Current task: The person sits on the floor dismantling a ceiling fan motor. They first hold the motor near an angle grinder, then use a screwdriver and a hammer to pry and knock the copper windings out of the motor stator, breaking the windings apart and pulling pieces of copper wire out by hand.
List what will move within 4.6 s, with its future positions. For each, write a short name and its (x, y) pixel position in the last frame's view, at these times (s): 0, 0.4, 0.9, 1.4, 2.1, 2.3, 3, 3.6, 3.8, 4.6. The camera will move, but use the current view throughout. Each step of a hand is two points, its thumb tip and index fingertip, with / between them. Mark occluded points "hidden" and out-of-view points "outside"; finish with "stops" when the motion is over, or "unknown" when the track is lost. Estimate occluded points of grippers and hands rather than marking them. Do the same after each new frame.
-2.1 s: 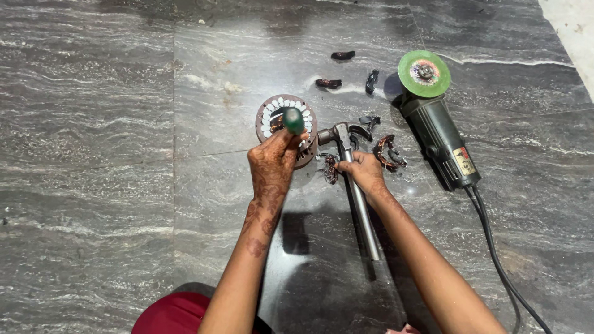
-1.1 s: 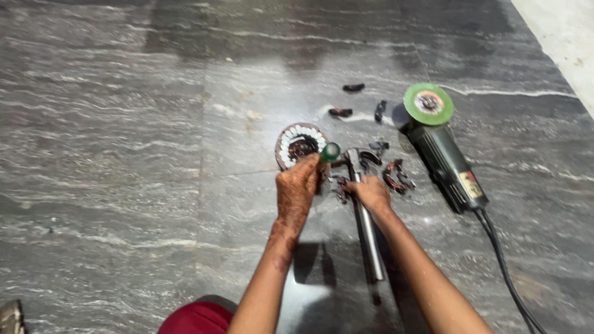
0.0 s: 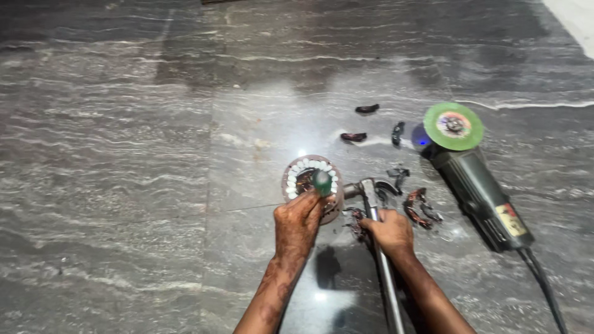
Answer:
green-handled screwdriver: (322, 185) (307, 175) (309, 181) (329, 183) (325, 178) (325, 177) (330, 170) (357, 190) (339, 187) (340, 189)
steel claw hammer: (379, 239) (373, 240) (392, 233) (396, 176) (424, 135) (425, 139) (407, 164) (408, 197) (425, 182) (409, 197)
left hand: (323, 198)/(326, 188) (320, 195)/(322, 189) (322, 201)/(321, 191) (323, 199)/(328, 189) (327, 200)/(328, 188) (326, 199)/(327, 187) (332, 197)/(329, 183) (339, 201)/(346, 194) (330, 208)/(334, 191) (332, 210)/(336, 196)
right hand: (362, 220)/(371, 225) (357, 222)/(368, 227) (369, 215)/(376, 219) (383, 208)/(396, 194) (368, 130)/(394, 114) (373, 136)/(395, 120) (405, 194)/(417, 190) (410, 224)/(414, 193) (430, 222)/(434, 215) (412, 240)/(417, 203)

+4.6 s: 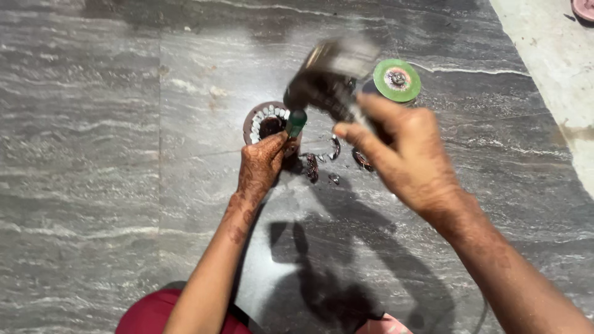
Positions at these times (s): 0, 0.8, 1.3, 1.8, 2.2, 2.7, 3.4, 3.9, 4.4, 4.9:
steel claw hammer: (345, 104) (411, 91) (353, 128) (436, 90) (399, 135) (388, 93) (408, 94) (338, 117) (373, 120) (339, 129)
round motor stator with copper windings: (272, 132) (272, 132) (270, 128) (270, 126) (268, 123) stops
left hand: (287, 145)/(291, 132) (287, 146)/(293, 135) (287, 145)/(291, 131) (285, 143)/(289, 130) (287, 143)/(290, 130) (281, 138)/(285, 126) stops
right hand: (345, 133)/(351, 112) (398, 128)/(395, 120) (354, 145)/(367, 149) (400, 115)/(394, 100) (384, 136)/(377, 141) (379, 128)/(374, 130) (381, 122)/(377, 125) (336, 123)/(345, 115) (361, 132)/(368, 130) (346, 143)/(354, 126)

